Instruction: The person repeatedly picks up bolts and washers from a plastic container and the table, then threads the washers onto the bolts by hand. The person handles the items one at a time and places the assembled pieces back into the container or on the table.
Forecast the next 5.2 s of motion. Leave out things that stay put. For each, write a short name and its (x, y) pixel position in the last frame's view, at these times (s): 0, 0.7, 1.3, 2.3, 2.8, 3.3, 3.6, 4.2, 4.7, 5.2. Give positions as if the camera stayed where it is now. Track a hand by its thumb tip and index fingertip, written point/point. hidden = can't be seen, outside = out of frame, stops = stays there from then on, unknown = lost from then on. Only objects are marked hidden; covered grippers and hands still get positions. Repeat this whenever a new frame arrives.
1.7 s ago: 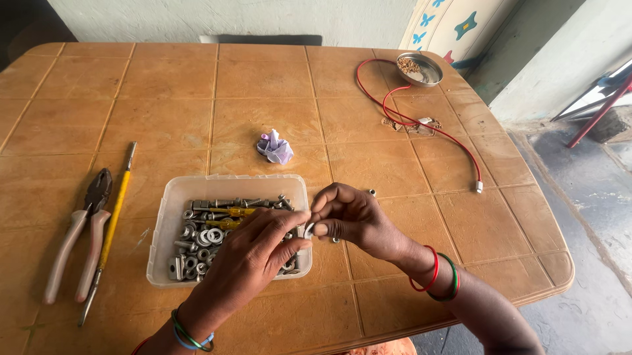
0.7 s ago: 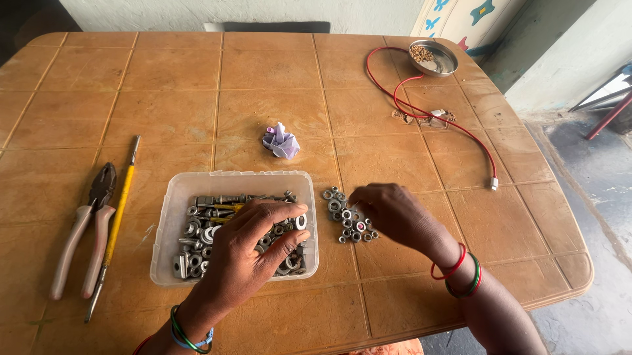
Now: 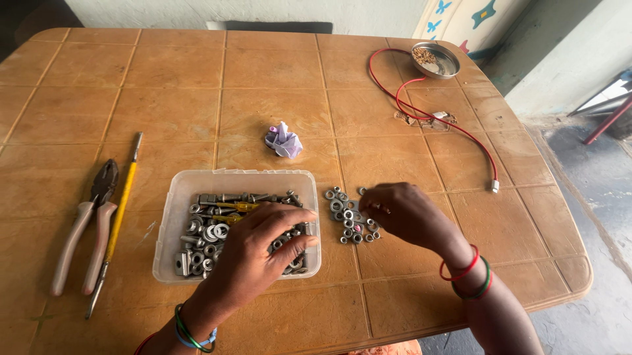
stack of silver washers: (307, 228) (323, 244) (315, 248) (315, 241) (311, 236) (307, 230) (305, 228) (313, 231) stops
thin silver washer: hidden hidden hidden hidden hidden (349, 214) (332, 223) (315, 231) hidden hidden
left hand: (313, 242)/(310, 216) (318, 259)/(324, 238) (322, 260)/(321, 236) (312, 245)/(307, 239) (312, 246)/(313, 236) (312, 244)/(309, 235) (303, 232)/(302, 220) (308, 239)/(307, 221) (304, 237)/(304, 219) (305, 236)/(306, 216)
right hand: (364, 211)/(362, 210) (335, 241)/(329, 238) (327, 243)/(324, 236) (357, 227)/(359, 222) (361, 218)/(358, 216) (357, 216)/(347, 208) (344, 225)/(337, 215) (330, 235)/(327, 227) (362, 217)/(358, 209) (369, 224)/(380, 225)

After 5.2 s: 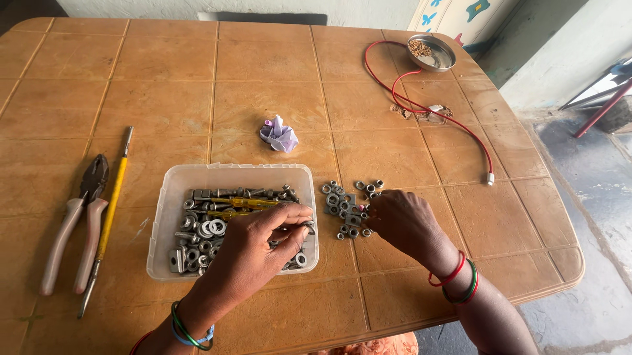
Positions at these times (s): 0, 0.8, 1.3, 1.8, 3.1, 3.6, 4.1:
stack of silver washers: (309, 226) (309, 226) (310, 225) (310, 223) (315, 229) (288, 211) (306, 218)
thin silver washer: hidden (328, 221) (317, 225) (311, 224) hidden hidden hidden
left hand: (304, 232)/(305, 211) (305, 233)/(304, 213) (307, 234)/(302, 213) (303, 232)/(304, 212) (308, 241)/(307, 222) (283, 220)/(279, 203) (300, 228)/(299, 209)
right hand: (367, 219)/(378, 220) (344, 224)/(340, 217) (330, 229)/(327, 220) (328, 231)/(319, 215) (328, 235)/(323, 220) (362, 202)/(358, 201) (390, 188)/(384, 189)

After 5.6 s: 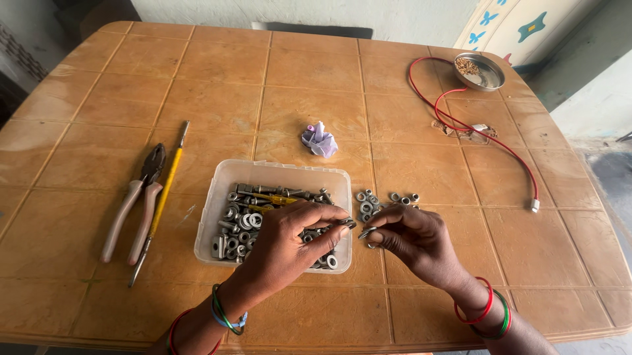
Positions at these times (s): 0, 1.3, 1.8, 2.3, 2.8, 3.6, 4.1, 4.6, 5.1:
stack of silver washers: (349, 224) (357, 231) (361, 236) (363, 235) (361, 232) (370, 219) (291, 231) hidden hidden
left hand: (343, 232)/(342, 215) (351, 241)/(349, 223) (355, 253)/(350, 229) (354, 247)/(353, 226) (355, 246)/(356, 224) (281, 189)/(268, 155) (239, 165)/(212, 128) (235, 166)/(215, 134) (242, 169)/(225, 140)
right hand: (377, 236)/(374, 227) (366, 240)/(364, 220) (367, 246)/(365, 229) (368, 244)/(372, 224) (368, 242)/(367, 223) (374, 231)/(374, 213) (301, 233)/(288, 223) (270, 224)/(265, 218) (273, 224)/(270, 219)

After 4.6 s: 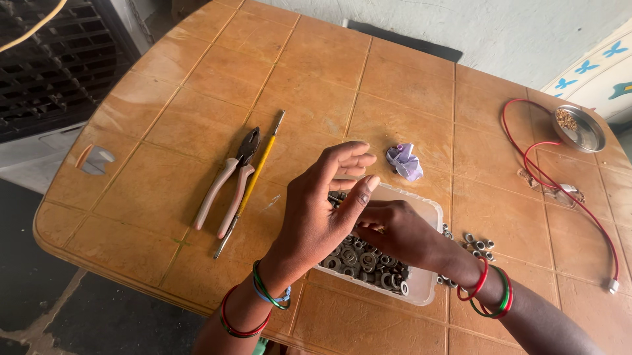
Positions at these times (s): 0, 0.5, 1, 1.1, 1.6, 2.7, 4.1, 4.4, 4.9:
small stack of steel washers: hidden hidden hidden hidden hidden (460, 263) (449, 255) (442, 261) (438, 263)
left hand: (374, 180)/(362, 145) (379, 185)/(370, 152) (392, 199)/(386, 169) (396, 203)/(393, 173) (436, 247)/(439, 225) (450, 274)/(456, 260) (442, 259)/(437, 250) (440, 266)/(435, 260) (442, 279)/(431, 263)
right hand: (356, 233)/(352, 226) (355, 232)/(353, 226) (369, 233)/(366, 225) (397, 227)/(391, 216) (491, 226)/(484, 217) (454, 269)/(458, 264) (461, 265)/(454, 258) (450, 270)/(449, 262) (444, 269)/(443, 260)

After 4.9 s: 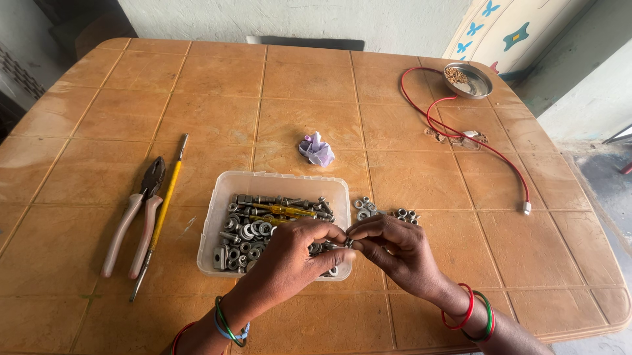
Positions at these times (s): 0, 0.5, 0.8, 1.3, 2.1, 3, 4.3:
small stack of steel washers: (349, 243) (345, 233) (345, 235) (347, 235) (346, 237) (330, 250) (351, 253)
left hand: (350, 257)/(341, 244) (341, 243)/(336, 231) (341, 244)/(336, 232) (343, 245)/(337, 231) (343, 247)/(337, 231) (310, 256)/(304, 247) (346, 257)/(346, 248)
right hand: (360, 246)/(356, 238) (387, 204)/(380, 193) (376, 211)/(368, 195) (379, 213)/(374, 207) (383, 207)/(383, 199) (367, 263)/(362, 245) (359, 261)/(358, 248)

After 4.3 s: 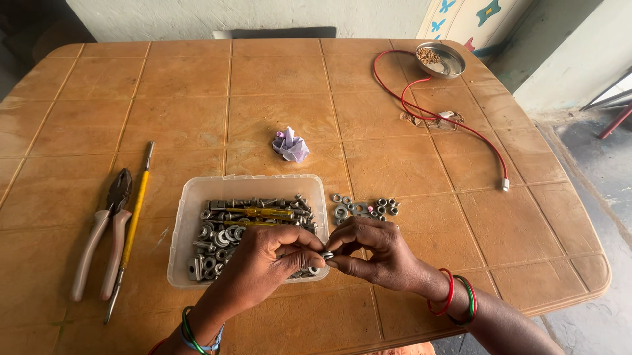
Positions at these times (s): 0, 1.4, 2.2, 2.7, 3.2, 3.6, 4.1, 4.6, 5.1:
small grey washer: (336, 198) (336, 198) (336, 198) (336, 198) (336, 198) hidden hidden hidden (336, 229)
left hand: (320, 260)/(320, 251) (198, 180)/(189, 165) (207, 185)/(198, 172) (216, 186)/(207, 171) (279, 207)/(275, 195) (297, 223)/(294, 209) (305, 230)/(303, 215) (307, 232)/(304, 218) (316, 249)/(313, 236)
right hand: (336, 262)/(333, 249) (257, 258)/(248, 246) (246, 248)/(236, 245) (251, 249)/(236, 243) (348, 193)/(337, 185) (351, 206)/(344, 199) (354, 210)/(355, 203) (358, 210)/(358, 204) (340, 233)/(339, 227)

